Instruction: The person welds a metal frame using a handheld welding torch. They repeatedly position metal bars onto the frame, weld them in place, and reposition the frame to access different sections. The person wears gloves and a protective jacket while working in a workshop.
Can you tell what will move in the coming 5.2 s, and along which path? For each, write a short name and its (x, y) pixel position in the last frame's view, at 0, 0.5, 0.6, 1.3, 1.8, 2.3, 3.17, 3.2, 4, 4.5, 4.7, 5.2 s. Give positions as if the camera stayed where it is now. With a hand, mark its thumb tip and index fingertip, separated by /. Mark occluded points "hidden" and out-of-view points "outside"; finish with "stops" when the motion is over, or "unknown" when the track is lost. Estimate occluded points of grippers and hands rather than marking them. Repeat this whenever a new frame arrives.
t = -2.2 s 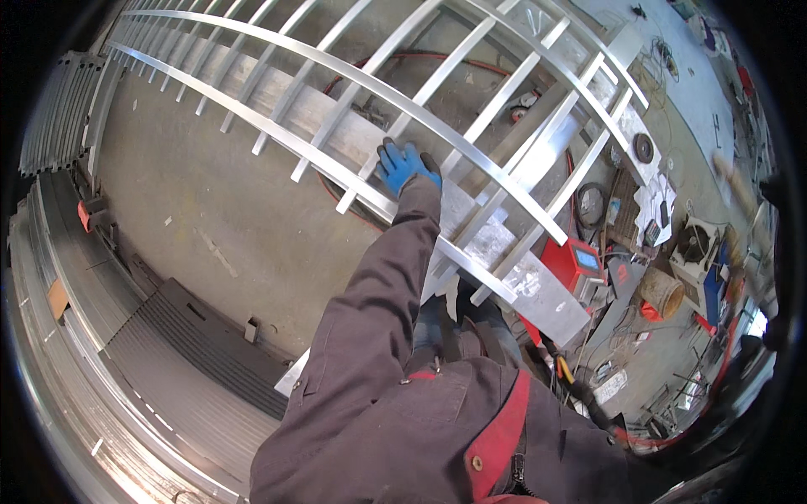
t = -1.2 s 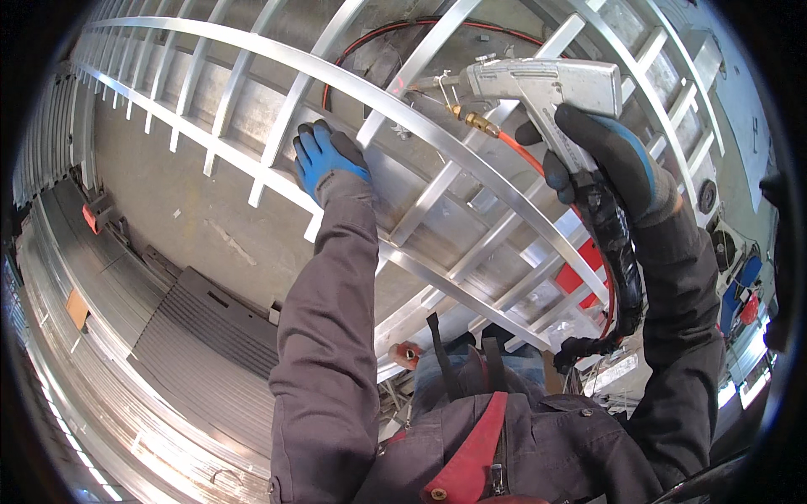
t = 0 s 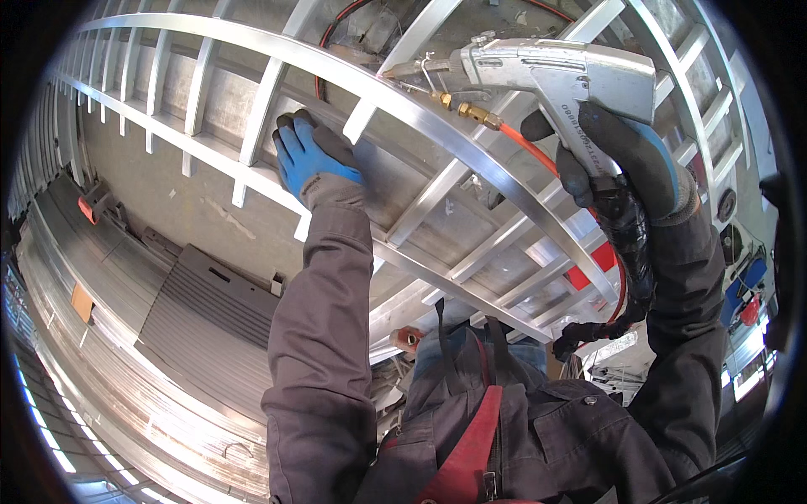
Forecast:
silver handheld laser welding torch: (560, 76) (553, 69) (554, 70) (554, 69) (562, 73) (595, 81) (566, 88) (565, 88) (564, 87) (565, 87) (576, 89) (572, 85)
left hand: (329, 131)/(301, 114) (332, 135)/(298, 115) (333, 135)/(299, 115) (329, 134)/(306, 120) (336, 146)/(296, 116) (328, 136)/(298, 117) stops
right hand: (591, 109)/(537, 130) (576, 98)/(534, 129) (577, 98)/(534, 129) (577, 93)/(548, 134) (588, 104)/(564, 139) (643, 142)/(604, 130) (584, 120)/(544, 143) (584, 122)/(545, 145) (577, 119)/(553, 149) (581, 116)/(552, 146) (592, 118)/(560, 139) (589, 115)/(548, 143)

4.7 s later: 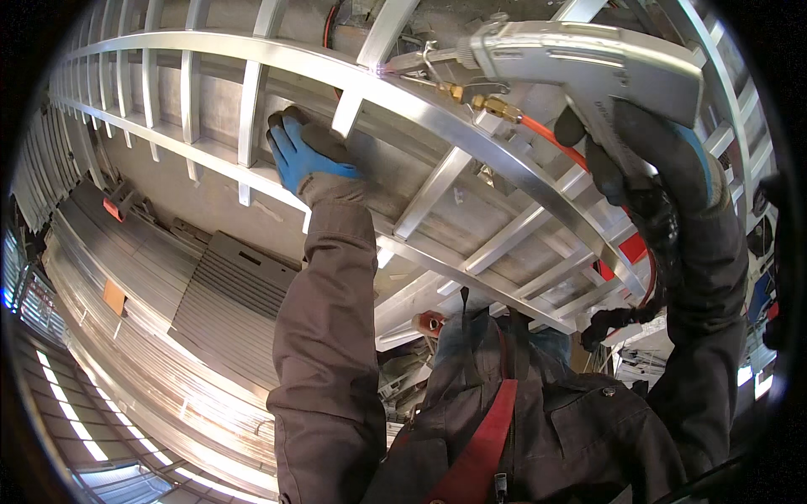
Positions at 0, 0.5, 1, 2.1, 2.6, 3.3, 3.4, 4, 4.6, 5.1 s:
silver handheld laser welding torch: (589, 60) (584, 56) (568, 55) (565, 49) (573, 53) (671, 90) (678, 118) (658, 170) (697, 242) (695, 251)
left hand: (332, 133)/(300, 111) (328, 133)/(297, 118) (324, 134)/(287, 117) (332, 135)/(315, 128) (337, 141)/(305, 122) (328, 137)/(294, 117) (325, 132)/(290, 115) (316, 130)/(291, 112) (301, 117)/(288, 110) (287, 111)/(283, 111)
right hand: (611, 98)/(574, 123) (607, 95)/(559, 128) (590, 90)/(545, 123) (584, 80)/(558, 123) (590, 85)/(563, 129) (688, 142)/(648, 144) (693, 167)/(653, 163) (674, 211)/(631, 189) (706, 281)/(681, 239) (694, 292)/(672, 250)

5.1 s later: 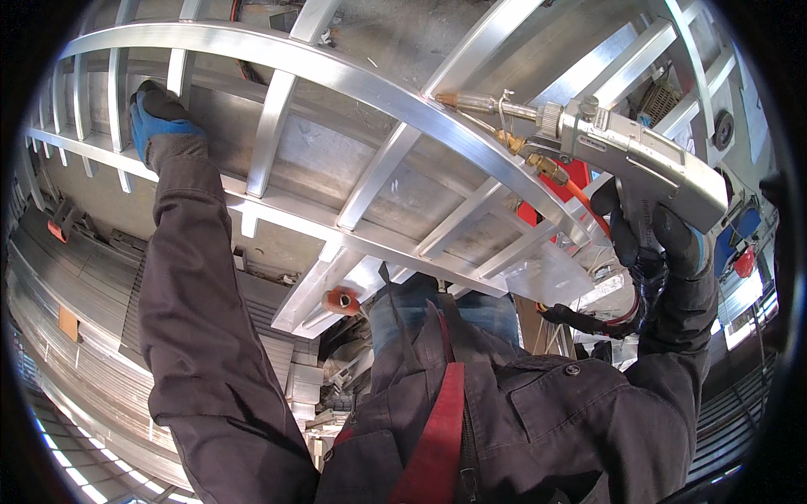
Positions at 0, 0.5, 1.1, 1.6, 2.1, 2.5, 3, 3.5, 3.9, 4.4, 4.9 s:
silver handheld laser welding torch: (648, 159) (643, 156) (640, 145) (645, 151) (661, 166) (679, 246) (674, 297) (669, 282) (661, 266) (660, 260) (661, 249)
left hand: (161, 91)/(162, 93) (159, 91)/(162, 92) (165, 91)/(159, 94) (161, 90)/(154, 92) (161, 87)/(151, 89) (156, 80)/(144, 81) (243, 107)/(208, 99) (395, 157)/(344, 133) (393, 155)/(341, 134) (396, 155)/(342, 135) (397, 155)/(347, 136)
right hand: (659, 212)/(614, 167) (653, 206)/(611, 161) (648, 178)/(607, 133) (652, 204)/(611, 157) (674, 208)/(631, 180) (681, 289)/(654, 238) (677, 330)/(660, 287) (668, 315)/(651, 287) (657, 293)/(640, 274) (656, 289)/(643, 263) (660, 280)/(643, 260)

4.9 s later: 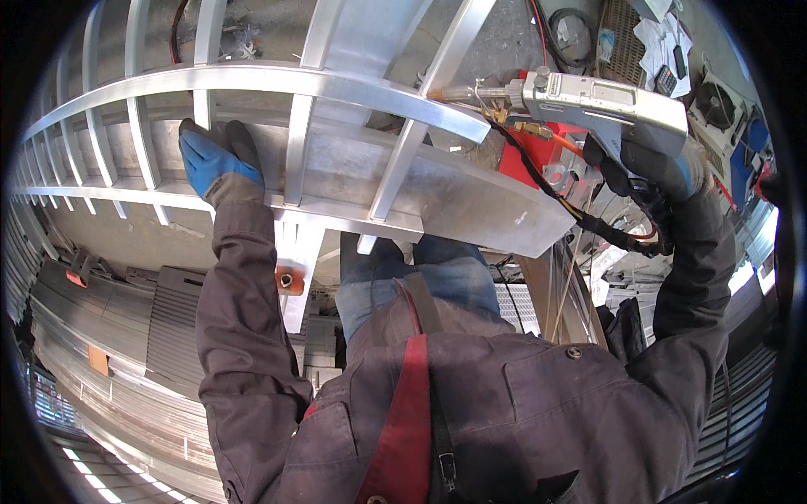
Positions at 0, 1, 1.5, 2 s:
silver handheld laser welding torch: (607, 107) (612, 107) (622, 121) (651, 184)
right hand: (619, 150)/(591, 138) (614, 158)/(591, 132) (631, 167)/(609, 135) (649, 224)/(640, 191)

